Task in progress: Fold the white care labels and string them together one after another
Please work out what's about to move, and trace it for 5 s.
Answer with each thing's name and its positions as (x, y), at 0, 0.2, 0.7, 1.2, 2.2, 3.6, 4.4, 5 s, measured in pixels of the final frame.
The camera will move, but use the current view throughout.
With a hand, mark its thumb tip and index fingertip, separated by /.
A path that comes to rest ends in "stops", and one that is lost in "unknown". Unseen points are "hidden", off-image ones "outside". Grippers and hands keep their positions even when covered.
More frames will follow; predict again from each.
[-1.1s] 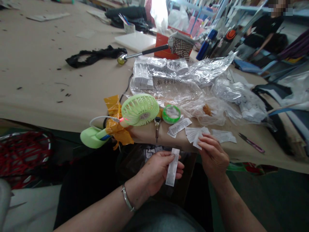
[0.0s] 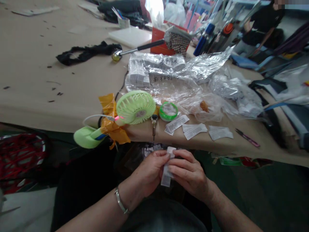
white care label: (168, 168) (166, 166) (167, 168) (160, 169) (161, 173) (158, 175) (154, 149) (154, 145)
white care label: (221, 133) (221, 133) (223, 134) (162, 165) hidden hidden hidden hidden
left hand: (175, 155)/(178, 156) (173, 155)/(175, 156) (173, 157)/(175, 158) (169, 158)/(168, 157) (167, 160)/(172, 163) (165, 160)/(168, 167) (153, 149)/(157, 152) (151, 143)/(156, 147)
right hand: (176, 171)/(171, 168) (206, 149)/(211, 137) (224, 144)/(221, 140) (167, 173)/(160, 175) (171, 160)/(170, 156) (166, 158)/(166, 158) (157, 148)/(157, 151) (157, 142)/(156, 145)

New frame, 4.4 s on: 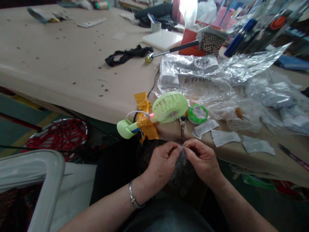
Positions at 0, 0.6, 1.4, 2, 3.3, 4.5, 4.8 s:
white care label: (206, 128) (206, 128) (206, 128) (206, 127) (196, 164) (194, 167) (193, 166)
white care label: (225, 137) (225, 137) (225, 137) (225, 137) (218, 148) hidden hidden
left hand: (181, 149)/(184, 153) (180, 143)/(183, 148) (174, 152)/(177, 147) (176, 161)/(180, 161) (202, 155)/(206, 158) (201, 158)/(202, 160) (200, 158)/(202, 160)
right hand: (185, 149)/(184, 151) (185, 143)/(184, 145) (204, 129)/(201, 121) (202, 143)/(200, 135) (223, 158)/(219, 156) (251, 159)/(251, 148) (261, 161)/(259, 157)

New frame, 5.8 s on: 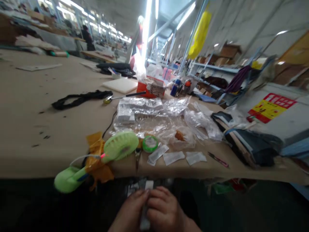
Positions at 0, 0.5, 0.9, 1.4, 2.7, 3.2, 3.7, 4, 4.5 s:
white care label: (147, 201) (154, 216) (154, 220) (148, 211) (140, 182) (140, 179) (140, 178) (140, 180) hidden
left hand: (156, 193)/(155, 196) (159, 199)/(163, 206) (161, 201)/(164, 214) (155, 197)/(158, 205) (140, 184)/(144, 185) (138, 177)/(142, 180) (137, 175)/(142, 179) (138, 178)/(142, 182) (138, 191)/(143, 188)
right hand: (151, 212)/(151, 217) (159, 203)/(155, 189) (157, 207)/(153, 202) (156, 196)/(151, 186) (144, 180)/(144, 184) (143, 176)/(142, 179) (143, 174)/(142, 177) (144, 178)/(143, 177) (158, 169)/(157, 162)

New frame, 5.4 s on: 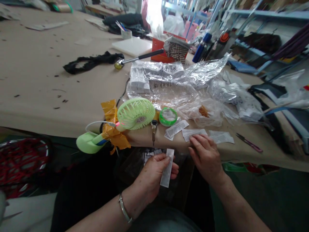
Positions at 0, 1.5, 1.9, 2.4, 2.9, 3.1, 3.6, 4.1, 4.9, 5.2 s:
white care label: (167, 168) (166, 171) (166, 172) (166, 174) (160, 176) (159, 177) (161, 174) (161, 182) (157, 181) (156, 176)
white care label: (221, 137) (221, 137) (221, 138) (219, 139) (163, 168) (162, 168) hidden hidden hidden hidden
left hand: (172, 157)/(175, 159) (171, 160)/(172, 162) (172, 161)/(173, 163) (172, 163)/(174, 164) (167, 163)/(165, 165) (167, 163)/(166, 164) (167, 163)/(168, 165) (171, 170)/(173, 178) (167, 167)/(167, 178) (164, 166)/(165, 177)
right hand: (191, 148)/(189, 139) (210, 151)/(213, 139) (221, 150)/(217, 145) (217, 150)/(217, 149) (165, 183)/(159, 187) (165, 184)/(158, 188) (169, 183)/(166, 174) (166, 163)/(166, 166) (165, 164)/(164, 164) (161, 162)/(161, 164)

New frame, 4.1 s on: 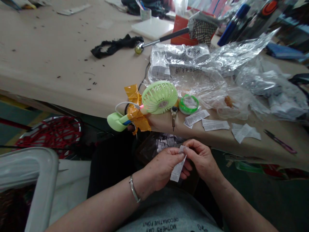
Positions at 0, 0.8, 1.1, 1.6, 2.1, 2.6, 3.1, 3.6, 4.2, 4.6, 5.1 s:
white care label: (178, 164) (175, 162) (173, 158) (171, 139) (172, 135) (172, 135) hidden hidden hidden hidden hidden
white care label: (196, 117) (196, 117) (196, 117) (196, 117) (196, 117) (196, 117) (196, 117) (197, 121) (187, 149) (185, 151) (186, 155)
white care label: (215, 125) (215, 125) (215, 125) (215, 125) (215, 125) (215, 125) (215, 125) (215, 125) (215, 125) (214, 126) (188, 151)
left hand: (189, 154)/(191, 162) (185, 151)/(186, 161) (183, 150)/(183, 160) (174, 140)/(178, 144) (171, 134)/(176, 137) (170, 132)/(174, 136) (170, 141)/(174, 141) (175, 146)/(178, 148) (192, 140)/(195, 143) (190, 143)/(192, 144) (197, 143)/(196, 146)
right hand: (184, 148)/(183, 151) (184, 148)/(182, 148) (180, 146)/(179, 148) (176, 138)/(175, 141) (176, 135)/(174, 137) (176, 133)/(174, 134) (188, 136)/(186, 132) (195, 132)/(192, 131) (204, 144)/(202, 135) (214, 136)/(210, 134) (191, 161)/(187, 162)

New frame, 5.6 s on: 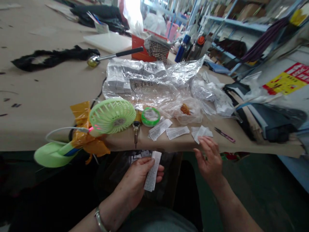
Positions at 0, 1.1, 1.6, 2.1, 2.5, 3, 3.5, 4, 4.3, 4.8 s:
white care label: (153, 171) (143, 182) (146, 175) (145, 188) (142, 192) (141, 188) (138, 188) (132, 184) (129, 164) (130, 157)
white care label: (200, 133) (150, 170) hidden hidden hidden hidden hidden hidden hidden hidden
left hand: (157, 161)/(158, 162) (155, 165)/(153, 168) (153, 163)/(156, 165) (157, 174)/(160, 179) (155, 181)/(158, 187) (154, 175)/(156, 182) (151, 173)/(153, 180) (146, 171)/(149, 179) (138, 164)/(143, 166) (133, 155)/(138, 158)
right hand: (194, 152)/(195, 141) (153, 184)/(147, 185) (157, 173)/(155, 164) (152, 169)/(154, 171) (152, 185)/(146, 171) (153, 174)/(149, 161) (151, 172)/(148, 159) (143, 166)/(146, 170) (139, 160)/(141, 164) (139, 154)/(139, 157)

